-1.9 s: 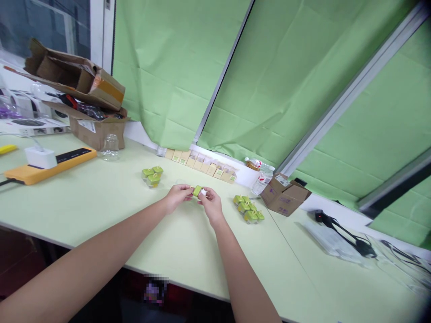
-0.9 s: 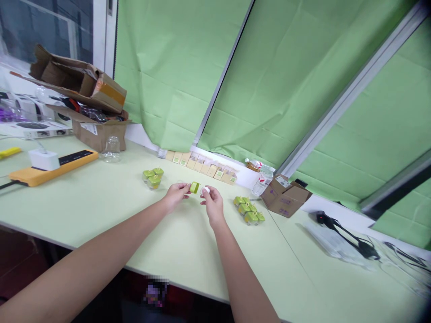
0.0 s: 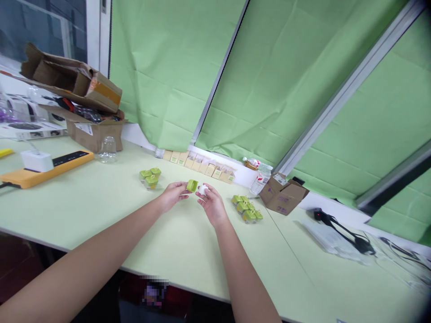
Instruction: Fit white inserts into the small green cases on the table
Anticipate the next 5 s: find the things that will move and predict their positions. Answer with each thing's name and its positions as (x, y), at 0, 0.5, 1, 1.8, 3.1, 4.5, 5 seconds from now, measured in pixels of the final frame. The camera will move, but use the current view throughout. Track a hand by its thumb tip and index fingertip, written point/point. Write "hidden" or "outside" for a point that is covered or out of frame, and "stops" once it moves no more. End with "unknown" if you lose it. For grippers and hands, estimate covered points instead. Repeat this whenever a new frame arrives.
white insert: (202, 189) (198, 190) (197, 190) (195, 191) (194, 192) (196, 192) (197, 196)
right hand: (205, 189)/(204, 185) (200, 190)/(202, 187) (196, 192)/(198, 188) (192, 196)/(196, 189) (192, 199)/(194, 188) (207, 193)/(204, 195) (204, 192)/(199, 198)

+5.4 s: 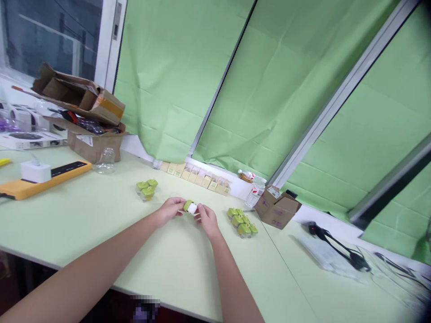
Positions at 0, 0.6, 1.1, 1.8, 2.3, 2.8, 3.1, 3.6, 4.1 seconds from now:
small green case: (188, 205) (187, 205) (187, 205) (191, 217) (192, 219) (193, 217) (196, 209) (191, 209) (187, 213)
white insert: (193, 208) (192, 206) (192, 207) (193, 222) hidden hidden hidden hidden hidden
clear plastic cover: hidden hidden hidden hidden hidden (176, 200) (177, 201) (188, 217) (185, 218)
left hand: (190, 202)/(189, 205) (189, 204)/(190, 204) (189, 203)/(189, 205) (192, 209)/(193, 212) (192, 209)/(193, 211) (179, 197)/(180, 192) (178, 207)/(180, 192) (191, 226)/(193, 210) (192, 225)/(192, 206)
right hand: (200, 204)/(194, 209) (196, 208)/(194, 209) (203, 202)/(196, 208) (192, 212)/(190, 212) (192, 212)/(191, 212) (193, 208)/(195, 211) (198, 204)/(198, 207) (195, 204)/(195, 207) (190, 209)/(191, 212)

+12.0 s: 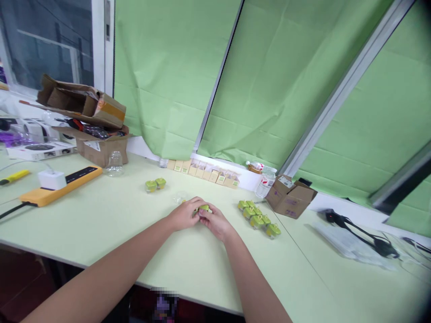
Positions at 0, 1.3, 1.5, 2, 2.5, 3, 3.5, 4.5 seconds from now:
small green case: (203, 208) (196, 204) (194, 204) (195, 207) (198, 204) (197, 209) (199, 207) (190, 202)
left hand: (197, 215)/(211, 205) (194, 213)/(202, 200) (195, 208)/(201, 201) (193, 205)/(201, 203) (197, 212)/(207, 201) (200, 216)/(209, 200) (200, 215)/(210, 204) (196, 208)/(197, 199)
right hand: (200, 211)/(200, 205) (205, 211)/(203, 207) (205, 212)/(204, 207) (205, 213)/(204, 204) (202, 210)/(196, 206) (204, 210)/(198, 209) (204, 211)/(199, 210) (218, 202)/(220, 203)

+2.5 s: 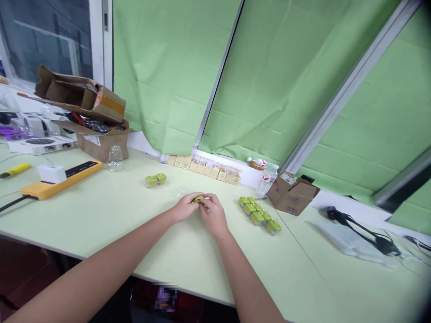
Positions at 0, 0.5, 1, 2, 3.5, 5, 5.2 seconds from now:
small green case: (199, 199) (197, 204) (199, 202) (190, 197) (197, 206) (195, 208) (195, 209)
left hand: (198, 207)/(207, 197) (201, 212)/(210, 196) (200, 211)/(210, 199) (197, 204)/(197, 195) (201, 211)/(207, 203) (203, 215)/(205, 209) (202, 215)/(205, 210)
right hand: (202, 205)/(196, 201) (204, 206)/(198, 204) (204, 206)/(199, 205) (219, 198)/(220, 198) (204, 204)/(201, 204) (202, 210)/(197, 213) (203, 211)/(197, 214)

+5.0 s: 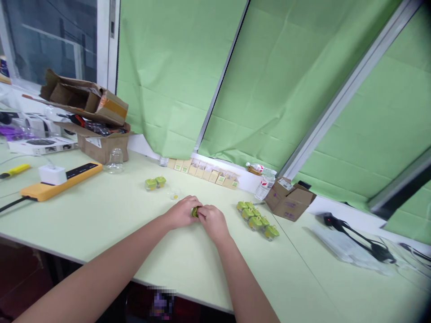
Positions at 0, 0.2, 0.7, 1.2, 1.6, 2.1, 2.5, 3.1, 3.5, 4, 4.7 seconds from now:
small green case: (195, 212) (194, 213) (198, 210) (199, 208) (199, 209) (199, 209) (200, 209) (201, 209) (202, 209) stops
left hand: (202, 219)/(205, 213) (201, 219)/(204, 214) (202, 217)/(206, 210) (201, 214)/(206, 205) (202, 215)/(207, 206) (203, 216)/(207, 206) (202, 216)/(207, 208) (201, 215)/(209, 208) (202, 216)/(209, 208) (197, 210)/(201, 211) (197, 208)/(199, 212)
right hand: (202, 214)/(197, 216) (202, 215)/(196, 217) (204, 209)/(202, 206) (201, 205)/(201, 206) (201, 206)/(201, 208) (201, 206)/(202, 208) (200, 207)/(201, 208) (200, 207)/(202, 209) (200, 208)/(203, 209) (202, 207)/(203, 207) (203, 208)/(204, 206)

